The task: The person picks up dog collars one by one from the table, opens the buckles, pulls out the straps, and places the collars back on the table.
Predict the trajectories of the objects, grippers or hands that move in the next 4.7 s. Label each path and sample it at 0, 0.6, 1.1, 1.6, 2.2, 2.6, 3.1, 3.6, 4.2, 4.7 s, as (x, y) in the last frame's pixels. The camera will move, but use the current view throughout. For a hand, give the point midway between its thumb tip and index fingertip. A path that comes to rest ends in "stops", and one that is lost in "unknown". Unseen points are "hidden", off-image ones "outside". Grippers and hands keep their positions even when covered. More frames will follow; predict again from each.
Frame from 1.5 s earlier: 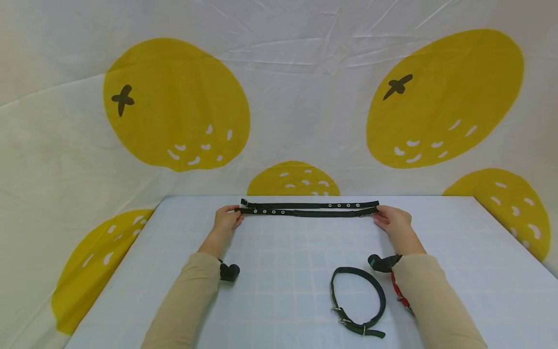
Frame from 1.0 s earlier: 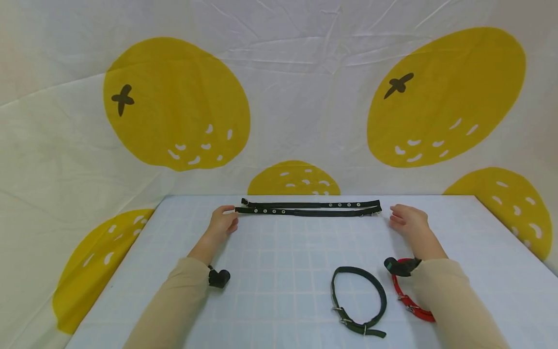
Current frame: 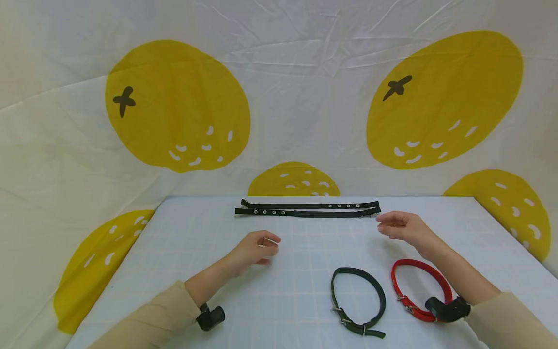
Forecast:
dark green dog collar: (368, 276) (368, 276) (365, 274) (363, 273) (354, 271) (341, 267) (318, 274) (305, 273) (305, 274) (311, 279)
left hand: (278, 248) (333, 303) (350, 323) (353, 333) (350, 325) (338, 313) (312, 294) (301, 269) (301, 263) (301, 261)
right hand: (379, 225) (364, 293) (364, 330) (362, 334) (358, 326) (348, 316) (323, 302) (307, 273) (301, 262) (305, 259)

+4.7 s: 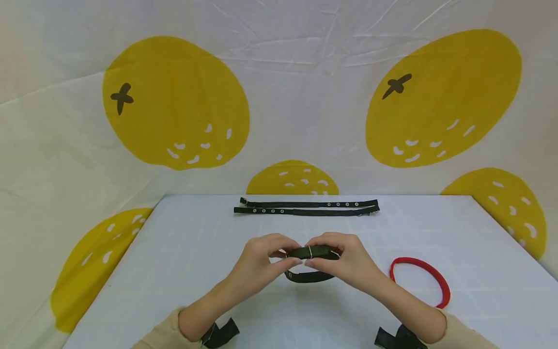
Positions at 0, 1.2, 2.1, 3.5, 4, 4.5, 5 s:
dark green dog collar: (310, 277) (313, 291) (294, 280) (301, 278) (301, 281) (303, 291) (302, 288)
left hand: (301, 260) (295, 248) (293, 249) (294, 259) (292, 262) (295, 258) (295, 257)
right hand: (305, 258) (308, 252) (314, 243) (326, 233) (332, 234) (318, 252) (316, 259)

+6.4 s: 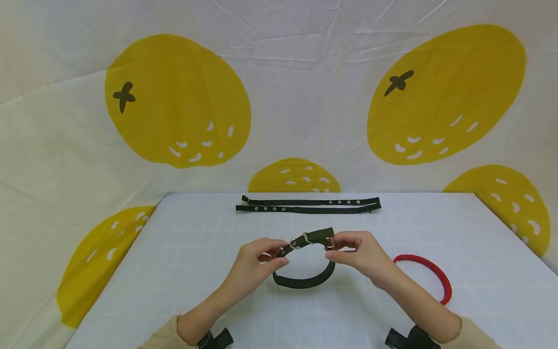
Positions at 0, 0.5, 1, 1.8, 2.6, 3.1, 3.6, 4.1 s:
dark green dog collar: (306, 283) (306, 282) (306, 290) (305, 295) (305, 281) (306, 278) (308, 268) (304, 240)
left hand: (288, 257) (286, 257) (290, 259) (300, 264) (299, 272) (288, 261) (263, 229) (241, 215)
right hand: (326, 253) (327, 251) (324, 254) (313, 258) (318, 266) (331, 256) (350, 229) (372, 209)

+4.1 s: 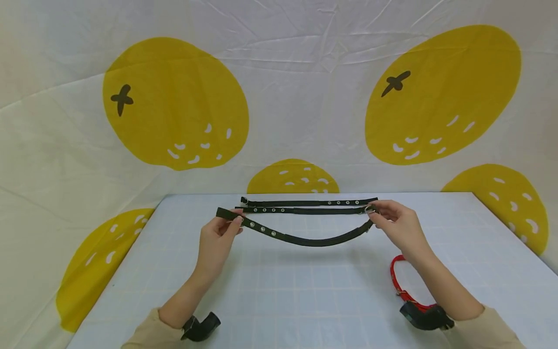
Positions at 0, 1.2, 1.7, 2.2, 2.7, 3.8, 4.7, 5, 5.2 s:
dark green dog collar: (303, 241) (309, 220) stops
left hand: (240, 217) (234, 213) (237, 211) (238, 215) (236, 216) (228, 214) (286, 238) (305, 253) (313, 253)
right hand: (371, 209) (387, 202) (381, 200) (382, 204) (384, 207) (404, 202) (425, 246) (434, 264) (436, 270)

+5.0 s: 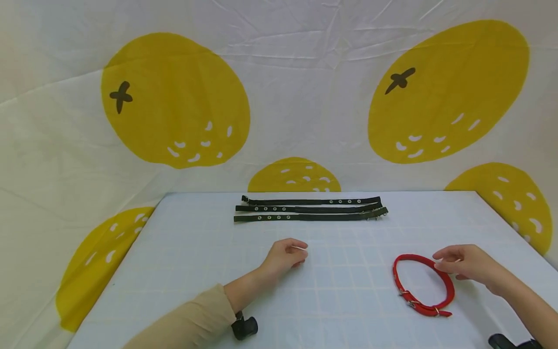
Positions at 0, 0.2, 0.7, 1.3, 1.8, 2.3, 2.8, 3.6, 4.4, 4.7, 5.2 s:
red dog collar: (431, 263) (431, 263) (431, 263) (428, 262) (418, 257) (403, 250) (379, 241) (330, 226) (320, 240) (323, 257) (321, 268)
left hand: (307, 253) (316, 254) (356, 255) (392, 270) (386, 267) (376, 265) (354, 258) (305, 244) (293, 250) (293, 250) (318, 266)
right hand: (438, 264) (440, 270) (438, 275) (437, 275) (428, 269) (413, 262) (384, 251) (338, 266) (327, 273) (331, 267) (320, 265)

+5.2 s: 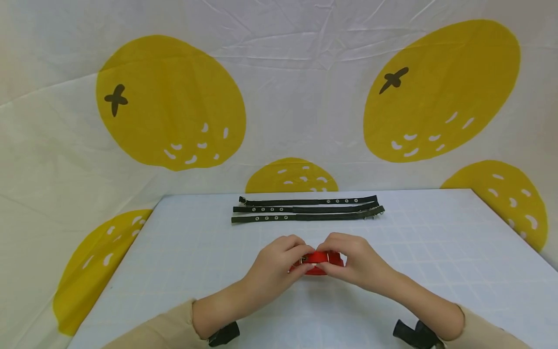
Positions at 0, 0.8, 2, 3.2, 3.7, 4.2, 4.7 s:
red dog collar: (317, 267) (317, 282) (320, 302) (306, 266) (304, 269) (304, 270) (302, 279)
left hand: (314, 265) (310, 265) (302, 255) (304, 257) (299, 259) (298, 260) (297, 255)
right hand: (316, 264) (315, 267) (314, 262) (316, 245) (330, 243) (337, 240) (325, 254)

